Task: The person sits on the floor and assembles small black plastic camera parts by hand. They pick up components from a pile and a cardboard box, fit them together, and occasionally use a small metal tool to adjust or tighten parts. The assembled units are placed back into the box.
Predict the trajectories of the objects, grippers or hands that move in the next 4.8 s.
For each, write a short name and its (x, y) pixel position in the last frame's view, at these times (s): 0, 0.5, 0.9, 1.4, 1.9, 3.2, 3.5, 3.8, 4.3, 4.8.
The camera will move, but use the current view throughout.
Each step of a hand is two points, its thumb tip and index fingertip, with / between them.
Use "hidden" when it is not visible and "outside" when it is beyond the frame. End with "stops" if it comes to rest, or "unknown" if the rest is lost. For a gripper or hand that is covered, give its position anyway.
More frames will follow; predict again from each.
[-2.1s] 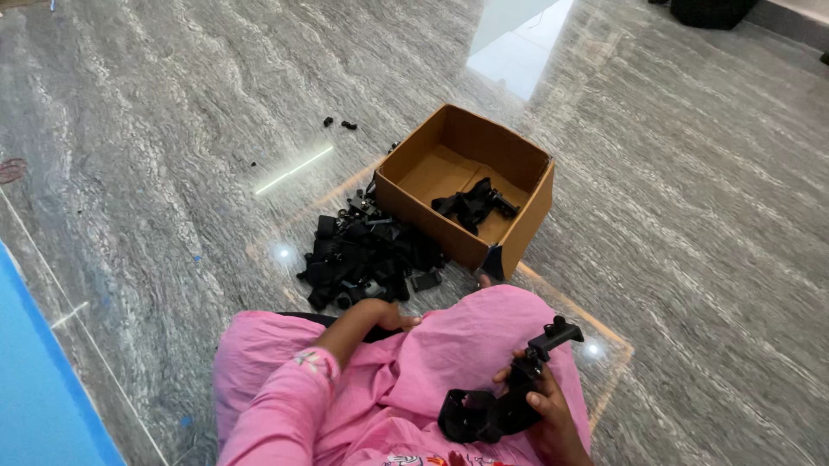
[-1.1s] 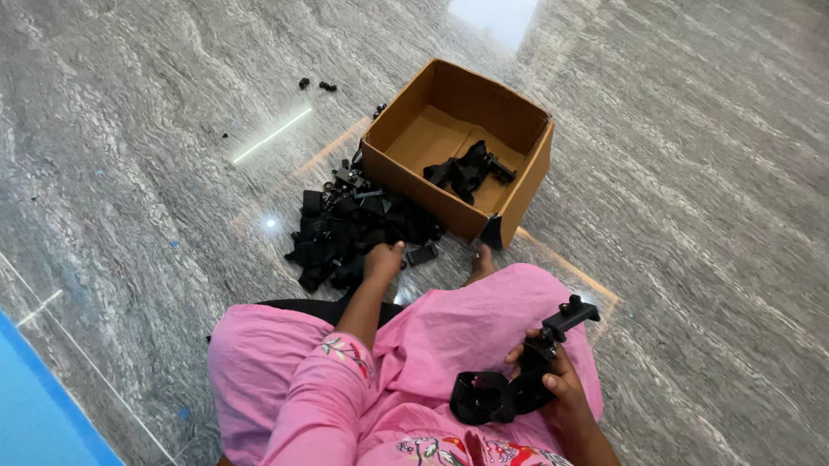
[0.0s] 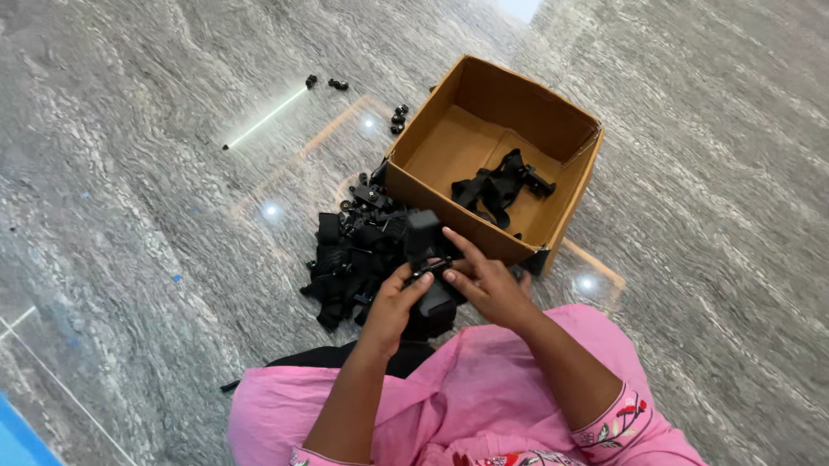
black head strap with phone clamp: (429, 274) (438, 318) (441, 288) (518, 167) stops
black head strap with mount: hidden hidden hidden hidden hidden (437, 263) (432, 271) (433, 275) (426, 272) (423, 274)
left hand: (426, 276)/(435, 265) (446, 302)/(454, 317) (414, 269)/(424, 266) (361, 255)/(365, 245) (362, 260)/(367, 249) (393, 271)/(369, 254) (380, 275)/(347, 257) (381, 278)/(375, 278) (360, 272)/(352, 264) (355, 269)/(340, 264)
right hand: (452, 278)/(452, 240) (459, 257)/(461, 247) (480, 231)/(477, 233) (522, 211)/(509, 213) (399, 333)/(396, 328) (485, 224)/(479, 252) (446, 252)/(458, 256) (445, 256)/(456, 252) (440, 268)/(451, 263) (435, 271)/(446, 265)

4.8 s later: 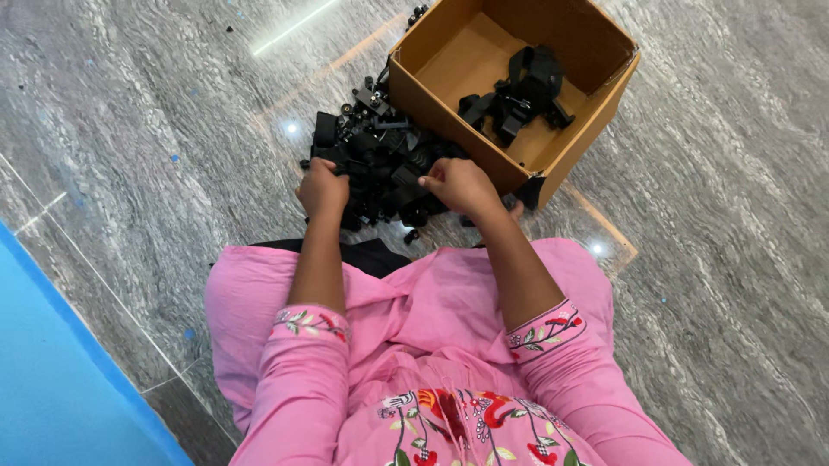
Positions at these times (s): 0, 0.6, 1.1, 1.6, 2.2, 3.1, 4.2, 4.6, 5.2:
black head strap with mount: (408, 185) (393, 165) (408, 170) (410, 171) (418, 174) (414, 165) (425, 183) (415, 185) (406, 187)
left hand: (341, 174)/(327, 166) (363, 164)/(361, 118) (393, 165)/(388, 129) (402, 169)/(393, 134) (407, 170)/(393, 130) (387, 158)/(400, 164) (427, 247)/(449, 226) (393, 163)/(406, 175) (390, 178)/(409, 162)
right hand: (420, 183)/(434, 180) (401, 194)/(398, 166) (420, 161)/(419, 177) (427, 159)/(423, 150) (442, 156)/(440, 135) (453, 144)/(452, 136) (452, 150)/(448, 141) (449, 163)/(450, 159) (426, 198)/(413, 158)

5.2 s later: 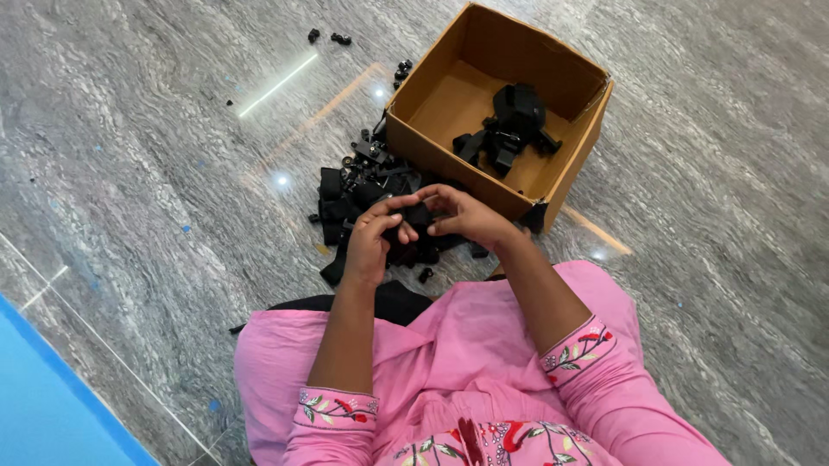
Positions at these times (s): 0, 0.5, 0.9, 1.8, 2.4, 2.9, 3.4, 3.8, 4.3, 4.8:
black head strap with mount: (412, 224) (421, 226) (427, 215) (426, 217) (430, 229) (433, 237) (396, 216) (384, 220) (403, 193) (391, 197)
left hand: (396, 217)/(413, 201) (429, 259)/(438, 269) (443, 250)/(450, 243) (438, 225)/(415, 184) (406, 208)/(423, 195) (417, 215)/(431, 203) (376, 196)/(378, 171) (342, 206)/(352, 175) (366, 205)/(357, 180) (341, 196)/(343, 184)
right hand: (431, 232)/(415, 198) (423, 211)/(410, 204) (431, 209)/(426, 191) (439, 209)/(436, 192) (449, 194)/(444, 180) (436, 214)/(429, 195) (417, 222)/(415, 189) (413, 222)/(413, 216) (466, 176)/(470, 149) (471, 186)/(468, 182)

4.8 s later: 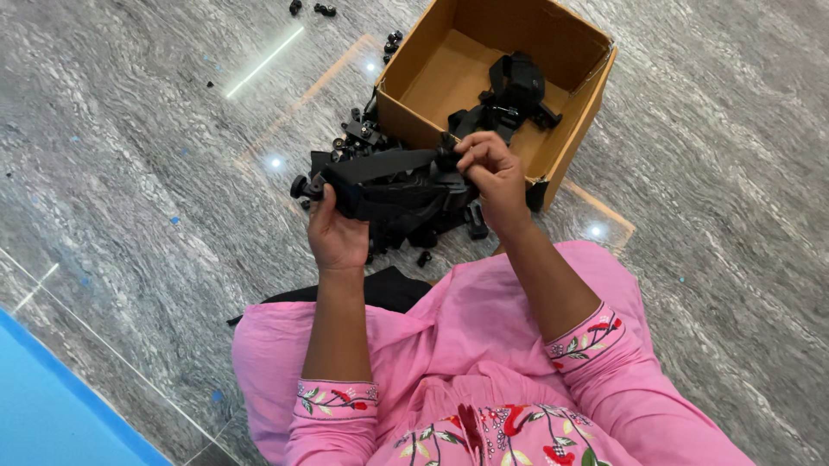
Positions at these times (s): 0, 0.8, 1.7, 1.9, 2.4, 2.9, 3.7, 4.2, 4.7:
black head strap with mount: (382, 184) (389, 178) (386, 209) (396, 207) (355, 216) (372, 227) (345, 222) (401, 237) (415, 238)
left hand: (328, 186)/(329, 173) (328, 177)/(338, 182) (342, 187)/(352, 187) (358, 198)/(359, 191) (352, 211)/(346, 203) (358, 210)/(361, 200) (325, 202)/(325, 197) (406, 223)/(410, 219) (420, 231)/(424, 220)
right hand: (466, 167)/(463, 163) (483, 146)/(465, 158) (449, 251)/(431, 209) (462, 178)/(432, 184) (472, 137)/(465, 145) (445, 209)/(460, 199) (454, 161)/(459, 162) (420, 203)/(405, 190) (431, 209)/(417, 200)

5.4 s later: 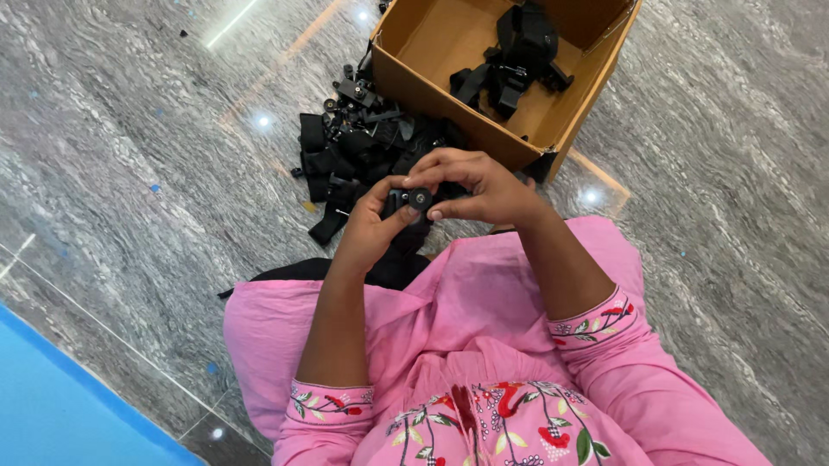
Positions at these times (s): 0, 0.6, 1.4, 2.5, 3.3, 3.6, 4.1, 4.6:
black head strap with mount: (411, 217) (418, 222) (411, 221) (375, 217) (308, 204) (301, 214) (303, 210) (322, 215)
heap of black straps and parts: (363, 153) (363, 153) (363, 153) (363, 153) (378, 163) (381, 175) (398, 169) (416, 178)
left hand: (420, 210)/(416, 187) (425, 218)/(424, 201) (419, 219)/(420, 205) (373, 188)/(369, 162) (276, 178)/(259, 157) (265, 187)/(251, 167) (263, 184)/(251, 164) (283, 185)/(273, 163)
right hand: (431, 218)/(410, 186) (436, 196)/(419, 184) (423, 206)/(411, 193) (430, 241)/(420, 227) (418, 148)/(427, 114) (399, 224)/(377, 197) (456, 148)/(448, 138) (401, 198)/(371, 181)

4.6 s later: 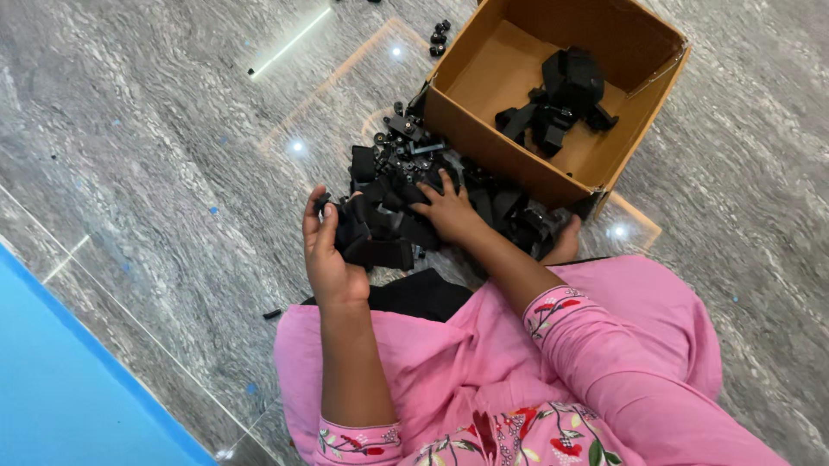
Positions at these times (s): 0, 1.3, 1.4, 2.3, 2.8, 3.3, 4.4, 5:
black head strap with mount: (363, 236) (357, 231) (354, 228) (323, 229) (318, 223) (325, 223) (331, 225) (353, 227)
heap of black straps and parts: (453, 201) (476, 193) (483, 192) (484, 188) (490, 184) (483, 191) (524, 201) (508, 209)
left hand: (328, 206)/(320, 185) (317, 204)/(309, 185) (316, 204)/(306, 184) (280, 210)/(268, 192) (280, 215)/(259, 199) (282, 212)/(267, 196) (280, 215)/(263, 200) (305, 207)/(294, 187)
right hand: (436, 217)/(407, 199) (425, 225)/(400, 213) (437, 203)/(423, 191) (438, 195)/(430, 185) (396, 202)/(379, 160) (402, 205)/(396, 183) (496, 204)/(498, 173) (440, 245)/(413, 200)

